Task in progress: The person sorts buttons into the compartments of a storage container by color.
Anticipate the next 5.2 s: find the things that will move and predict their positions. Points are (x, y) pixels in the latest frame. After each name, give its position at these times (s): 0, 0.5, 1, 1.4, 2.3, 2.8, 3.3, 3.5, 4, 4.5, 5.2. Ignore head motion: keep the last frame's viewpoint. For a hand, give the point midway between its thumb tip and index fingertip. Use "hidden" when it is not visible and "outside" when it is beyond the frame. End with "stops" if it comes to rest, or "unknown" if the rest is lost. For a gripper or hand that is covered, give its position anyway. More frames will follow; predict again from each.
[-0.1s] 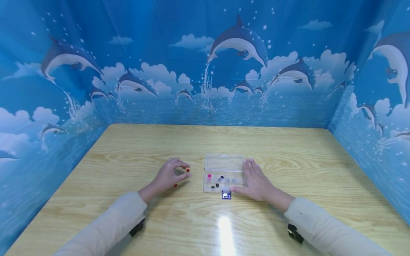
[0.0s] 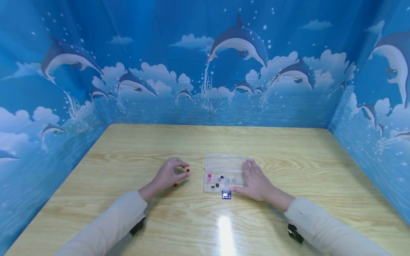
red button: (188, 170) (188, 170) (188, 170) (188, 170) (189, 170) (189, 170) (191, 169) (192, 169) (197, 169) (203, 168) (213, 167)
left hand: (189, 171) (186, 170) (187, 170) (188, 171) (189, 169) (189, 168) (190, 168) (191, 168) (196, 168) (202, 167) (213, 166)

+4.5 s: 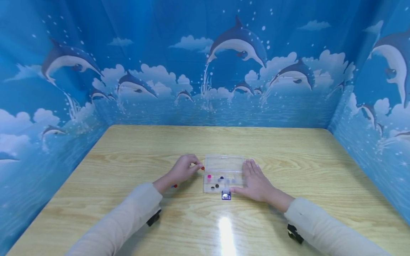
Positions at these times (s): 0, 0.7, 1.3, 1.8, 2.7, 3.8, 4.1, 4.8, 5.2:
red button: (203, 169) (213, 167) (218, 168) (224, 168) (233, 171) (238, 178) stops
left hand: (202, 167) (213, 166) (218, 167) (224, 168) (233, 170) (239, 176) (237, 174) (230, 173) (224, 174)

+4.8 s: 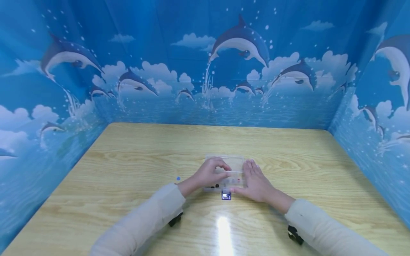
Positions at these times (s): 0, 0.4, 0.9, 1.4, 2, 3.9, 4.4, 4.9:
left hand: (230, 173) (225, 173) (218, 174) (211, 174) (202, 172) (180, 176) (179, 178) (178, 179)

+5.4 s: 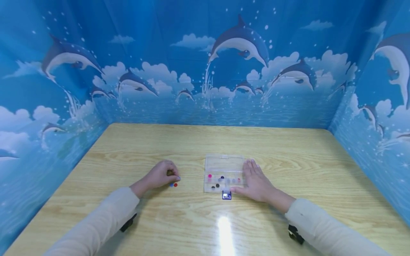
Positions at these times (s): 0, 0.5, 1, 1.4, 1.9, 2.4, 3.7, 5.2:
light blue button: (179, 178) (180, 177) (184, 176) (185, 175) (189, 173) (194, 173) (210, 174) (230, 181)
left hand: (178, 179) (179, 178) (182, 175) (184, 174) (187, 173) (192, 173) (208, 174) (228, 182)

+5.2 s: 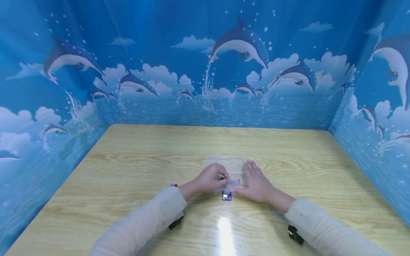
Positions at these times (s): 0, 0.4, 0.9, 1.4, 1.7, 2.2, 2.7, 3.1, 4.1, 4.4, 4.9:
left hand: (228, 182) (231, 184) (229, 181) (220, 178) (216, 177) (208, 176) (201, 176) (198, 175) (183, 179) (180, 183) (177, 185)

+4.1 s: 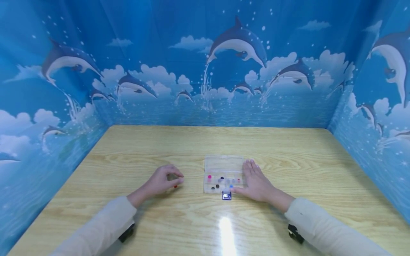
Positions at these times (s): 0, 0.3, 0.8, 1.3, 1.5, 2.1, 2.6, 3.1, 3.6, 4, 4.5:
red button: (176, 186) (176, 186) hidden hidden hidden (178, 184) (179, 181) (184, 179) (191, 176) (195, 174) (203, 173)
left hand: (183, 180) (179, 183) (177, 185) (176, 187) (176, 187) (177, 184) (178, 181) (182, 179) (189, 176) (194, 174) (201, 173)

